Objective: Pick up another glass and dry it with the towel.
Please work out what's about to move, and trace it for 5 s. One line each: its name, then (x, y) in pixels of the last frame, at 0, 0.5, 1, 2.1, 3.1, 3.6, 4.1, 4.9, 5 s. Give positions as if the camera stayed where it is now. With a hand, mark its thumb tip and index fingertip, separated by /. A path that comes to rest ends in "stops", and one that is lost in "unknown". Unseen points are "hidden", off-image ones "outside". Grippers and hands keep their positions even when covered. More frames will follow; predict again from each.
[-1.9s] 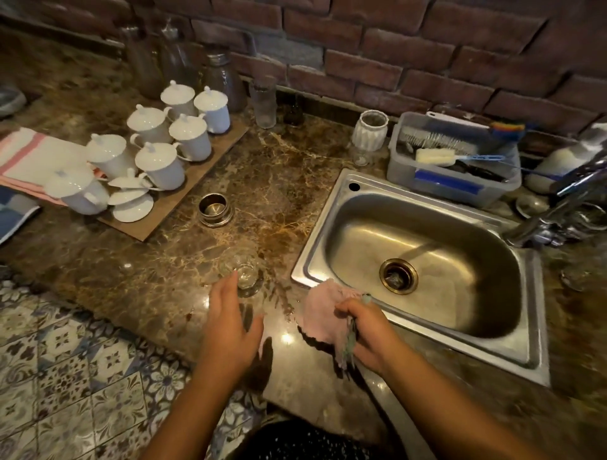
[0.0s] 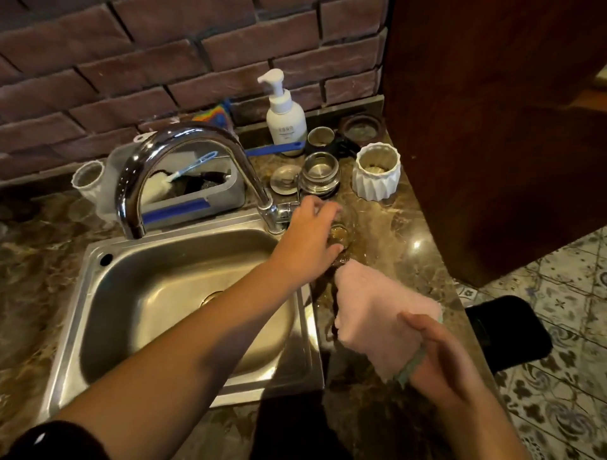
pink towel: hidden hidden (406, 315) outside outside outside outside outside outside
small clear drinking glass: (336, 230) (344, 229) (328, 253) outside outside outside outside outside outside
left hand: (341, 246)/(343, 206) (339, 242)/(360, 207) (330, 271)/(348, 232) unknown

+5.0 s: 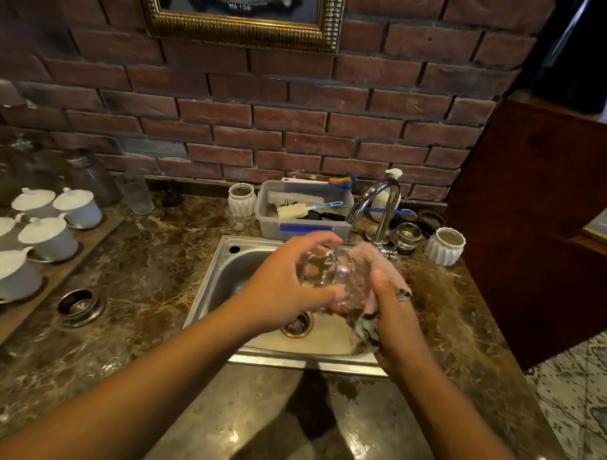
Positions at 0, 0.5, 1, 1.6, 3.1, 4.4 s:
pink towel: (377, 285) (361, 306) (362, 289) (315, 263) (321, 306) (315, 311)
small clear drinking glass: (334, 278) (346, 270) (320, 286) (299, 297) (308, 306) (294, 312)
left hand: (346, 291)/(347, 239) (344, 260)/(316, 234) (339, 296)/(312, 252) (283, 282)/(297, 278) (299, 273)/(314, 281) (301, 285)/(311, 297)
right hand: (372, 266)/(343, 268) (373, 269)/(338, 265) (369, 283)/(339, 282) (325, 274)/(300, 276) (299, 330)/(286, 321) (311, 354)/(291, 336)

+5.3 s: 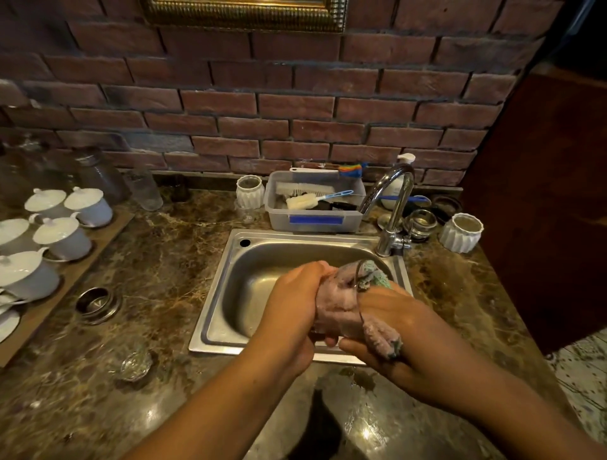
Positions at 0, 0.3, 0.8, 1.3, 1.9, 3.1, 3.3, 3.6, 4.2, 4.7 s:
pink towel: (353, 304) (368, 292) (364, 300) (375, 283) (362, 344) (194, 339) (190, 338) (190, 333) (188, 329) (196, 331)
small clear drinking glass: (337, 304) (343, 294) (333, 333) (341, 307) (329, 310) (179, 368) (181, 363) (182, 360) stops
left hand: (328, 266)/(347, 275) (328, 276)/(341, 265) (339, 294)/(373, 322) (367, 331)/(341, 279) (357, 346)/(319, 279) (194, 390)/(172, 347) (193, 386)/(174, 345) (193, 380)/(173, 341) stops
right hand: (333, 342)/(312, 322) (353, 290)/(330, 288) (358, 280)/(336, 303) (384, 271)/(366, 268) (357, 293)/(321, 302) (189, 339)/(179, 338) (183, 336)/(174, 335) (185, 330)/(175, 327) (195, 321)/(178, 330) (198, 319)/(194, 338)

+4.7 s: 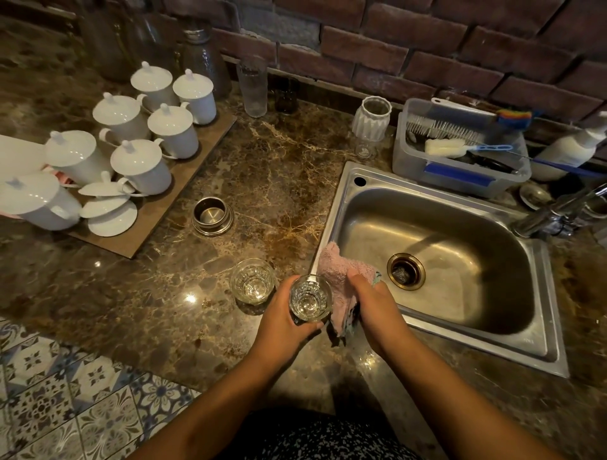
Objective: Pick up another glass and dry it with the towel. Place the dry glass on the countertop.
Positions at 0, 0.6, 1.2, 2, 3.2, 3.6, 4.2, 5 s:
pink towel: (343, 282) hidden outside outside outside outside outside outside
small clear drinking glass: (310, 298) (307, 299) (307, 299) (307, 299) (307, 299) (307, 299) (307, 299) (290, 297)
left hand: (325, 324)/(302, 275) (330, 360)/(337, 352) (420, 384)/(425, 369) (375, 382)/(369, 359) (384, 418)/(375, 372) (369, 398)/(373, 363) (273, 301)/(281, 254) (242, 308)/(259, 265)
right hand: (349, 270)/(337, 287) (415, 308)/(401, 314) (481, 373)/(453, 368) (450, 405)/(454, 381) (425, 428)/(441, 371) (422, 420)/(431, 375) (300, 302)/(315, 258) (274, 311)/(286, 270)

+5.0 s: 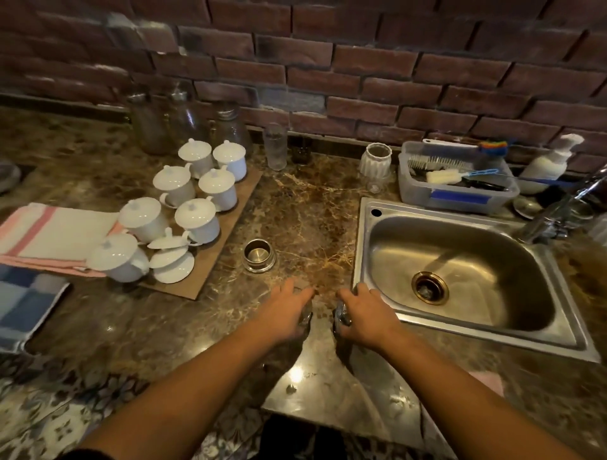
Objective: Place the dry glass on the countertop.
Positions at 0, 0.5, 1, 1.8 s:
small clear drinking glass: (303, 313) (170, 387) (27, 413) (79, 319)
small clear drinking glass: (342, 316) (253, 339) (133, 367) (131, 322)
left hand: (305, 329)/(313, 290) (182, 402)/(171, 359) (17, 444)/(24, 388) (68, 334)/(86, 299)
right hand: (334, 327)/(336, 292) (252, 363)/(238, 319) (115, 397)/(117, 343) (106, 338)/(123, 299)

